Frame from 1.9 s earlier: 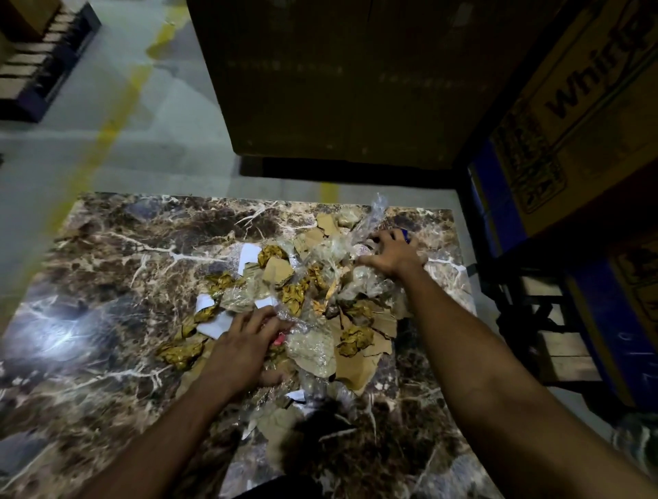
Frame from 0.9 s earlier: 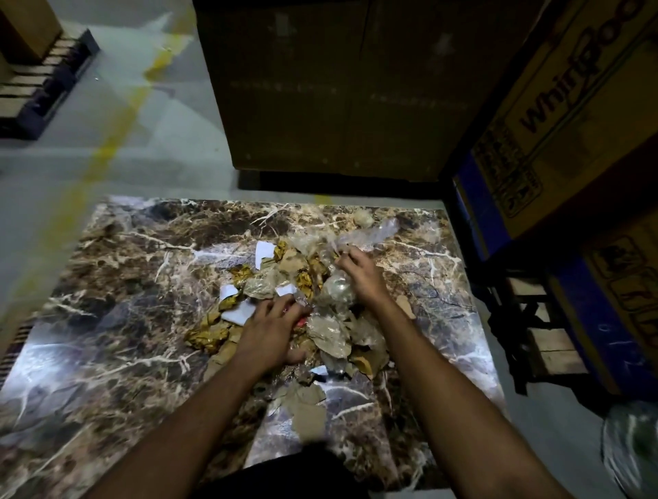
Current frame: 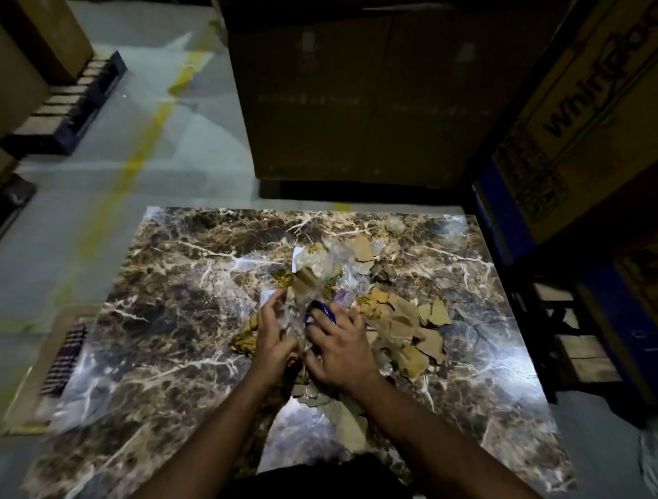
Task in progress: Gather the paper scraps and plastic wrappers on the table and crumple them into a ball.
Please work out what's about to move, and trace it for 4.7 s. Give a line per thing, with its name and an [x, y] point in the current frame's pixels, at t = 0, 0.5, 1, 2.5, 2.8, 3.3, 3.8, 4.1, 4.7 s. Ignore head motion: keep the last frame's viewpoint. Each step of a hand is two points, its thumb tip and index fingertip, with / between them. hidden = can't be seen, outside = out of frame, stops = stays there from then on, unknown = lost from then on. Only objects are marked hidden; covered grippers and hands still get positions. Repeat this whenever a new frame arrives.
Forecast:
bundle of cardboard scraps and blue wrapper: [317, 312] [334, 321] [355, 324] [352, 326] [354, 324] [354, 322] [354, 323] [350, 320] [337, 313]
pile of brown paper and tape scraps: [344, 324] [344, 327] [351, 334] [342, 326] [338, 326] [330, 332] [331, 331] [334, 331] [344, 330]
left hand: [304, 332]/[288, 291] [333, 298]/[344, 283] [343, 309]/[343, 293] [342, 312]/[341, 290] [342, 310]/[340, 288] [341, 311]/[338, 289] [342, 307]/[339, 283] [336, 293]/[334, 270] [305, 255]/[303, 237]
right hand: [307, 353]/[311, 331] [321, 331]/[326, 308] [456, 303]/[453, 296] [382, 241]/[383, 218] [364, 255]/[351, 234] [331, 272]/[324, 265] [351, 261]/[337, 249] [363, 251]/[352, 242] [444, 332]/[444, 312]

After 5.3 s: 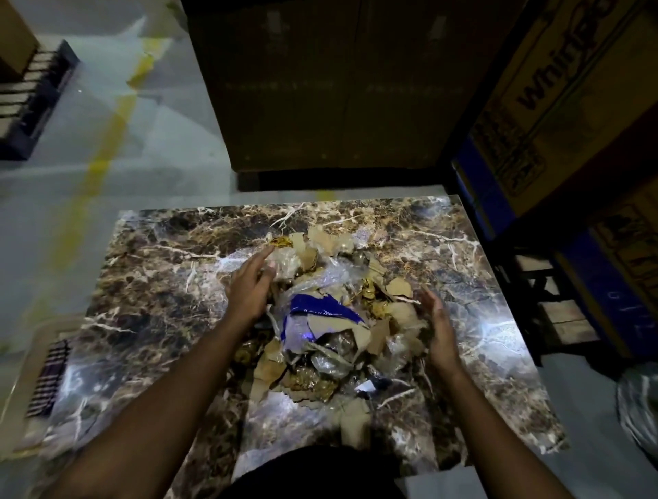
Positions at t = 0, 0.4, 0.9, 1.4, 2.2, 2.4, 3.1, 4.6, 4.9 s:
bundle of cardboard scraps and blue wrapper: [325, 317] [323, 316] [322, 307] [320, 306] [314, 310] [314, 310] [314, 325] [302, 334] [310, 337]
pile of brown paper and tape scraps: [334, 329] [327, 332] [325, 327] [324, 327] [325, 322] [325, 322] [320, 323] [318, 330] [327, 333]
left hand: [271, 259]/[273, 244] [257, 350]/[230, 310] [283, 390]/[248, 336] [294, 385]/[255, 338] [247, 306]/[226, 269] [273, 256]/[270, 236] [290, 241]/[293, 240] [294, 314]/[291, 283] [301, 318]/[304, 294]
right hand: [436, 297]/[420, 285] [368, 440]/[417, 367] [348, 407]/[407, 350] [352, 395]/[422, 335] [422, 302]/[421, 280] [384, 251]/[382, 239] [325, 231]/[327, 237] [319, 336]/[305, 302] [311, 332]/[312, 299]

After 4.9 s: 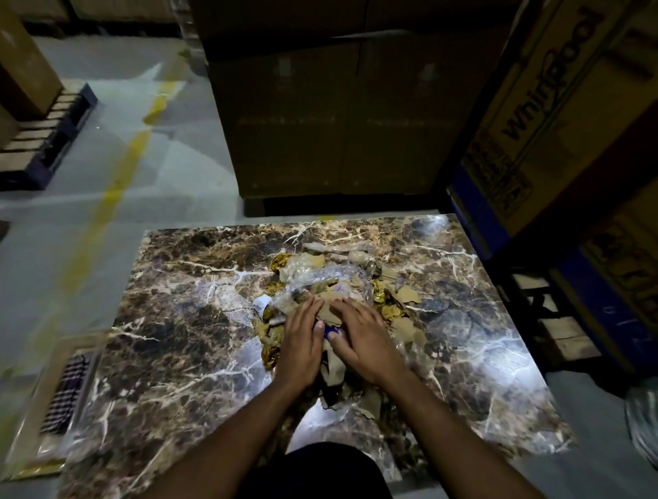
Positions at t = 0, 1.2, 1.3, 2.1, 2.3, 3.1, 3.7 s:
bundle of cardboard scraps and blue wrapper: [329, 334] [333, 310] [334, 311] [337, 295] [340, 287] [337, 278] [339, 267]
pile of brown paper and tape scraps: [344, 331] [340, 324] [340, 326] [328, 345] stops
left hand: [320, 318]/[321, 299] [322, 300]/[331, 297] [323, 296]/[330, 298] [331, 277]/[339, 262] [340, 267]/[338, 247] [344, 273]/[326, 250] [337, 262]/[328, 244]
right hand: [330, 329]/[330, 301] [331, 301]/[351, 277] [332, 298]/[356, 269] [337, 283]/[337, 282] [343, 272]/[342, 271] [346, 275]/[337, 272] [344, 269]/[333, 270]

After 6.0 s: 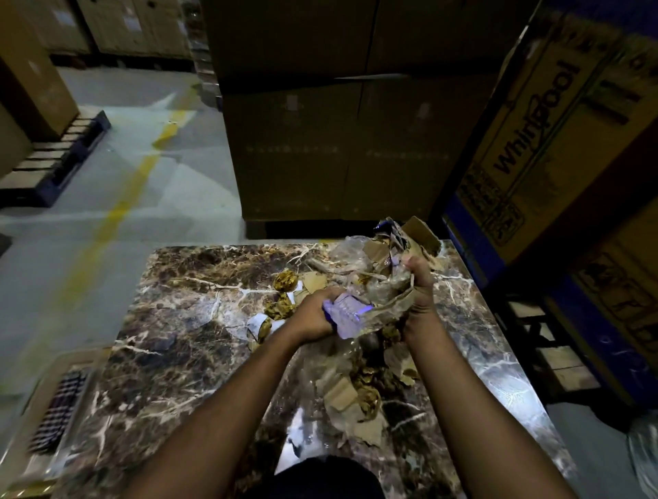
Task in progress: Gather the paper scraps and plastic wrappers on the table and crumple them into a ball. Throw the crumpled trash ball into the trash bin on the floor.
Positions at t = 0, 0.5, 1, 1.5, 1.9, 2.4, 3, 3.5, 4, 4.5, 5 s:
bundle of cardboard scraps and blue wrapper: [378, 278] [368, 272] [360, 279] [368, 258] [369, 234] [340, 265] [43, 441] outside outside outside outside
wad of clear and pink plastic wrappers: [324, 365] [319, 374] [324, 375] [326, 368] [328, 361] [319, 374] [327, 349] stops
left hand: [349, 316]/[353, 303] [341, 281]/[347, 280] [354, 253]/[371, 268] [364, 237]/[365, 216] [374, 212]/[372, 212] [350, 252]/[343, 251] outside unknown
right hand: [392, 263]/[371, 255] [382, 271]/[396, 261] [345, 284]/[376, 257] [355, 267]/[376, 238] [370, 252]/[363, 247] [348, 290]/[354, 299] outside unknown

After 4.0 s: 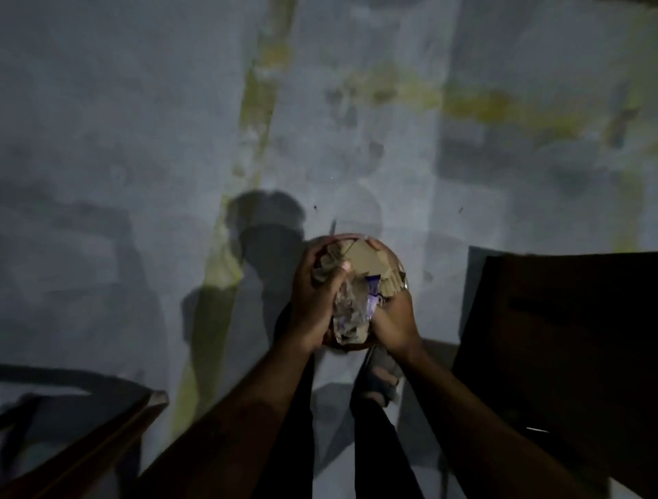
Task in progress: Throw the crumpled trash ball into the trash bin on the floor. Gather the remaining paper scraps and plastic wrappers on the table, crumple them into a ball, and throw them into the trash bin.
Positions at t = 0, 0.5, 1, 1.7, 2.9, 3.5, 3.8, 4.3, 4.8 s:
bundle of cardboard scraps and blue wrapper: [355, 285] [350, 285] [344, 293] stops
left hand: [346, 262]/[335, 241] [344, 282]/[333, 258] [345, 321]/[347, 296] unknown
right hand: [351, 287]/[360, 268] [370, 300]/[380, 269] [382, 338]/[380, 305] unknown

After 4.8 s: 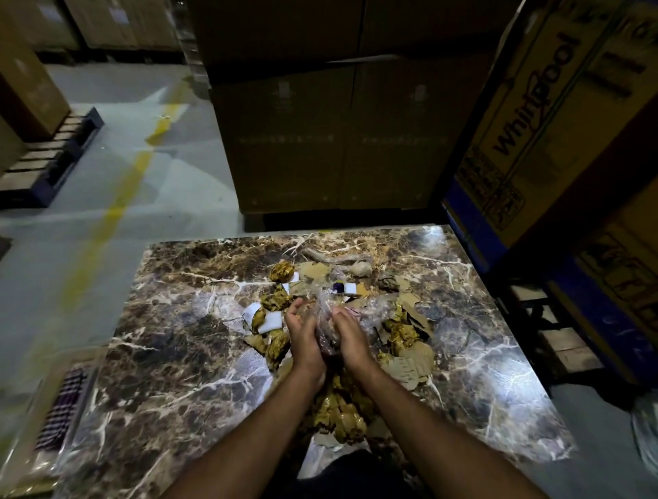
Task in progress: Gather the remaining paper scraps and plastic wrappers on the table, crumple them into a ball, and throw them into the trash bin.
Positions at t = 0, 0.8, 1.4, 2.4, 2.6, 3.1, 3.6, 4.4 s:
wad of clear and pink plastic wrappers: [329, 319] [324, 310] [322, 305] [332, 291] [335, 288] [317, 306] [177, 457] outside
left hand: [314, 313]/[306, 301] [327, 315]/[317, 308] [329, 314]/[309, 296] [335, 297]/[332, 281] [335, 294]/[332, 270] [310, 293]/[295, 297] [143, 429]/[170, 396] outside
right hand: [334, 307]/[323, 305] [328, 314]/[332, 292] [332, 306]/[323, 297] [332, 295]/[322, 284] [334, 291]/[330, 279] [317, 304]/[323, 277] [175, 436]/[169, 395] outside

